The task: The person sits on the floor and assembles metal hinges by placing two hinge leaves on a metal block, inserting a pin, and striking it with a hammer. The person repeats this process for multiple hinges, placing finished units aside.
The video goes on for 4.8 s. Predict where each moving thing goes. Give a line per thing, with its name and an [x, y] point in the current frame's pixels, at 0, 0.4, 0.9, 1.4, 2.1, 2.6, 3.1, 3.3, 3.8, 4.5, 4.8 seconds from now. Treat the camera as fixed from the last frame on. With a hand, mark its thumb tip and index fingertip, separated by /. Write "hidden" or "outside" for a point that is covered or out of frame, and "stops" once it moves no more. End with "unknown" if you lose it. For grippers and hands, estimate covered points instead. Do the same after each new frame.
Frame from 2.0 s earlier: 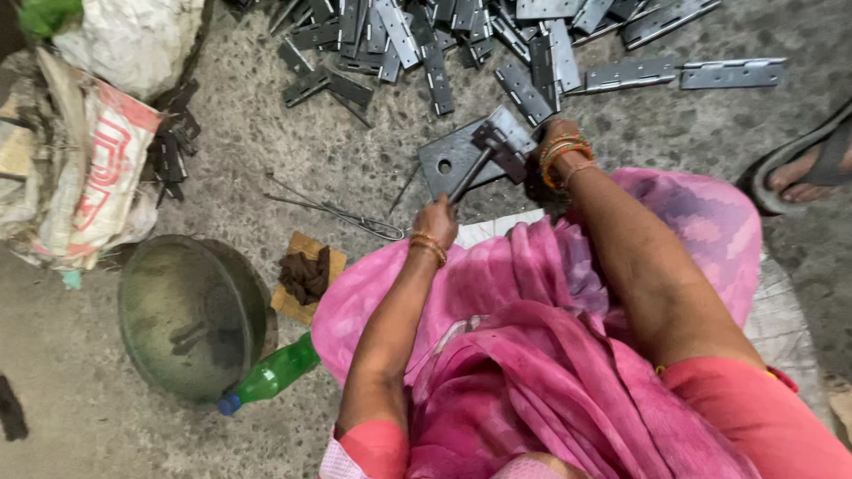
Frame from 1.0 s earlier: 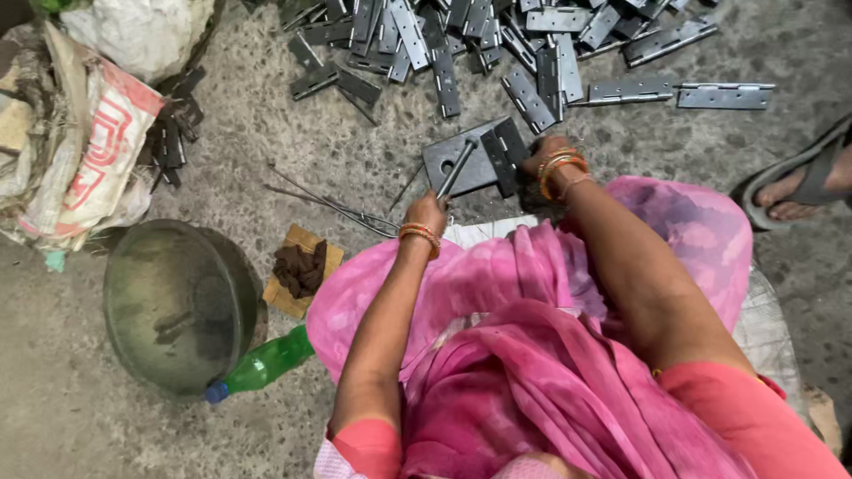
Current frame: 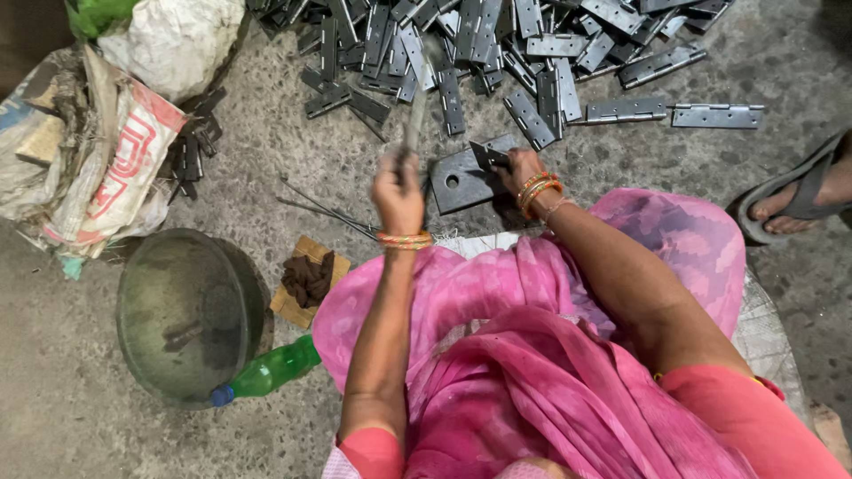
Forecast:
long steel bolt used as hammer: [414, 122] [155, 372] [401, 156] [479, 173] [453, 147] [392, 194] [401, 202] stops
steel hinge: [489, 157] [486, 160] [489, 162] [494, 166] [492, 165] [492, 167] [476, 184] [477, 190] [483, 190] [407, 167] [409, 179]
left hand: [404, 161]/[406, 152] [288, 267]/[317, 225] [417, 163]/[403, 148] [465, 193]/[455, 173] [441, 188]/[433, 171] [406, 199]/[414, 202] [481, 196]/[477, 176] [489, 197]/[484, 183] [485, 199]/[474, 194] [426, 158]/[399, 146] [462, 130]/[427, 110]
right hand: [485, 161]/[502, 155] [488, 165]/[491, 156] [488, 163]/[497, 154] [492, 170]/[494, 154] [494, 169]/[502, 160] [487, 172]/[494, 167] [472, 184]/[477, 185] [470, 189]/[470, 185] [478, 190]/[495, 183] [529, 106]/[532, 90] [535, 111]/[536, 93]

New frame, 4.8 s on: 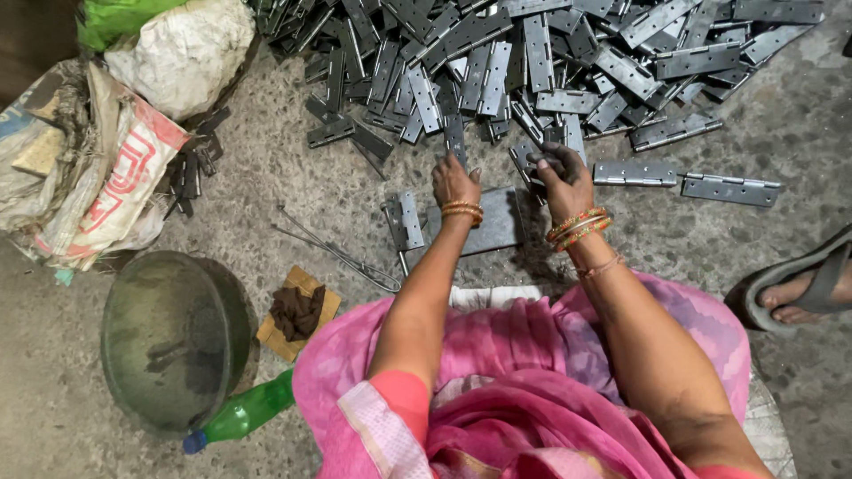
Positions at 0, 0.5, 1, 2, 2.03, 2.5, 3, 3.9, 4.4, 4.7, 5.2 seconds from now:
steel hinge: [455, 141] [447, 169] [383, 163] [483, 203] [482, 204] [497, 203] [514, 202] [514, 210] [512, 224] [499, 216] [491, 211]
left hand: [466, 171]/[431, 148] [462, 162]/[463, 164] [413, 176]/[396, 171] [489, 217]/[477, 216] [486, 217]/[478, 215] [482, 207]/[487, 197] [511, 197]/[496, 172] [509, 217]/[525, 193] [489, 233]/[505, 214] [450, 219]/[433, 203] [405, 242]/[395, 241]
right hand: [541, 162]/[544, 143] [533, 166]/[535, 147] [521, 172]/[520, 155] [481, 208]/[485, 204] [480, 210]/[483, 207] [510, 198]/[514, 195] [523, 193]/[517, 185] [588, 145]/[576, 126] [526, 239]/[508, 209] [503, 211]/[503, 194] [487, 210]/[484, 193]

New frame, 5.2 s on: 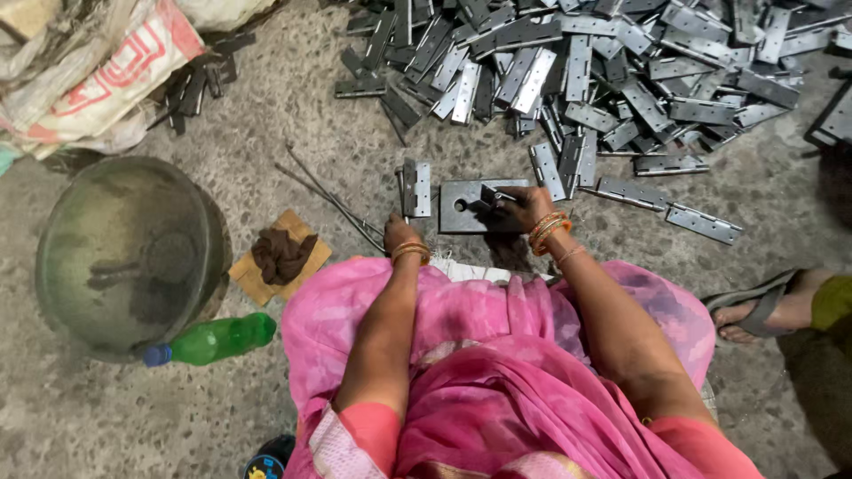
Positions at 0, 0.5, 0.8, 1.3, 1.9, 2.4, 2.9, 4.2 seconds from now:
long steel bolt used as hammer: [402, 202] [381, 169] [377, 178] [441, 200] [377, 209] [403, 202] stops
steel hinge: [498, 200] [495, 200] [498, 200] [500, 197] [496, 211] [486, 227] [414, 184] [414, 184]
steel hinge: hidden hidden hidden hidden [498, 145] [498, 145] [498, 145] [491, 162]
left hand: [402, 215]/[391, 212] [389, 190]/[392, 187] [408, 206]/[408, 190] [440, 204]/[436, 201] [397, 211]/[390, 209] [473, 212]/[471, 207] [401, 202]/[394, 187] [489, 143]/[494, 139]
right hand: [493, 199]/[494, 183] [493, 200]/[487, 185] [495, 201]/[489, 187] [496, 200]/[492, 184] [501, 184]/[502, 181] [486, 201]/[485, 196] [586, 150]/[596, 135] [656, 155]/[665, 140]

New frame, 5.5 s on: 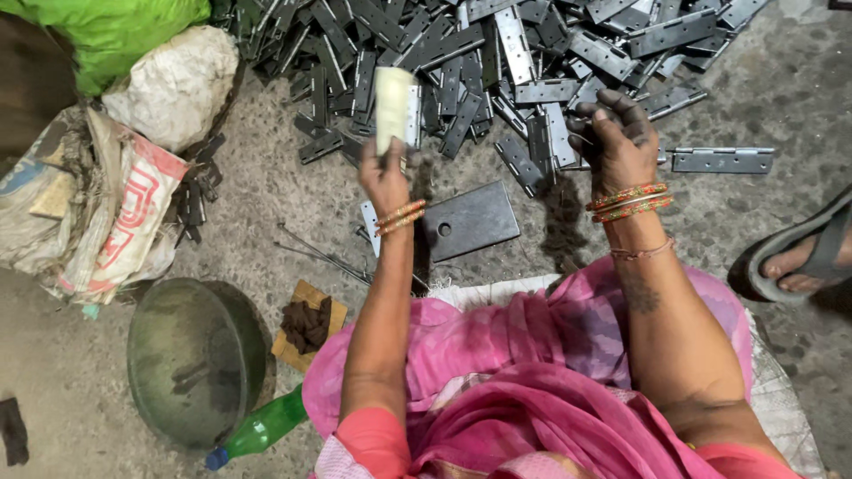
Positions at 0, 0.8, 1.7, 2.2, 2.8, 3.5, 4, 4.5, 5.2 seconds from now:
long steel bolt used as hammer: [369, 239] [369, 239] [369, 239] [369, 239] [369, 239] [369, 239] [369, 239] [369, 239] [366, 268]
steel hinge: [391, 110] [397, 163] [462, 207] [488, 210] [475, 219] [407, 184] [466, 205] [495, 193] [478, 207]
left hand: [410, 152]/[407, 147] [434, 197]/[417, 193] [469, 224]/[455, 218] [505, 231]/[473, 218] [481, 217]/[474, 205] [433, 188]/[433, 178] [472, 195]/[479, 204] [427, 218]/[419, 219] [381, 255]/[398, 257]
right hand: [599, 114]/[603, 96] [590, 117]/[594, 98] [552, 132]/[555, 115] [479, 196]/[496, 190] [478, 208]/[476, 195] [549, 119]/[544, 118] [535, 131]/[537, 118] [500, 156]/[508, 140] [481, 186]/[476, 168]

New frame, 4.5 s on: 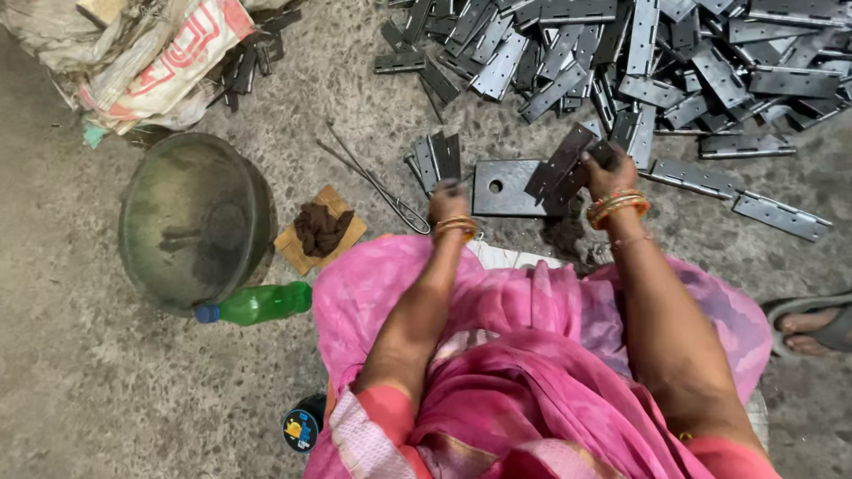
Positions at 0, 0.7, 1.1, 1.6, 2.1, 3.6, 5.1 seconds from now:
long steel bolt used as hammer: [423, 186] [409, 192] [272, 83] [540, 175] [234, 217] [365, 85] [484, 178]
steel hinge: [567, 166] [550, 169] [549, 173] [551, 170] [537, 175] [539, 177] [557, 199]
left hand: [476, 172]/[467, 171] [416, 192]/[429, 200] [393, 169]/[392, 146] [512, 186]/[512, 172] [399, 206]/[389, 172] [413, 139]/[412, 123] [484, 190]/[482, 180]
right hand: [576, 138]/[588, 126] [546, 159]/[549, 139] [546, 165]/[547, 146] [547, 159]/[554, 146] [533, 170]/[533, 149] [536, 169]/[535, 150] [559, 205]/[576, 178]

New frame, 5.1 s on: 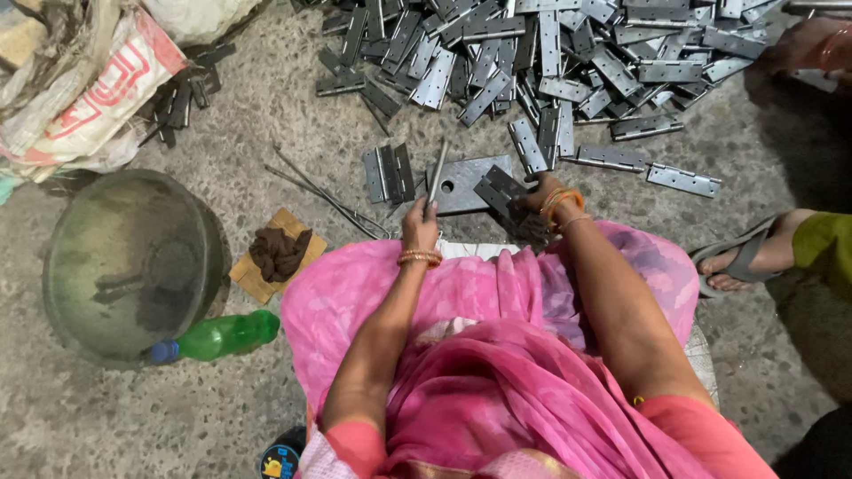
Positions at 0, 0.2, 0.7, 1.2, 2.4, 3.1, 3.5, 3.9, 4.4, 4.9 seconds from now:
long steel bolt used as hammer: [435, 180] [425, 157] [468, 197] [458, 220] hidden [466, 217] stops
steel hinge: [503, 194] [502, 190] [505, 184] [486, 181] [394, 183] stops
steel hinge: [527, 146] [527, 146] [527, 146] [527, 146] [527, 146] [510, 145] [486, 130] [434, 119] [450, 172] [440, 136]
left hand: [437, 192]/[433, 184] [433, 194]/[426, 179] [460, 216]/[453, 213] [456, 201]/[449, 200] [506, 172]/[509, 150] [516, 146]/[521, 144] [487, 134]/[475, 130] [441, 136]/[435, 135] [438, 177]/[428, 166] [442, 161]/[444, 159]
right hand: [505, 199]/[516, 174] [504, 188]/[517, 177] [508, 190]/[526, 186] [494, 179]/[498, 178] [597, 120]/[598, 110] [575, 127]/[573, 119] [572, 128]/[570, 121] [562, 128]/[561, 120] [558, 129]/[555, 121] [558, 131]/[554, 123]

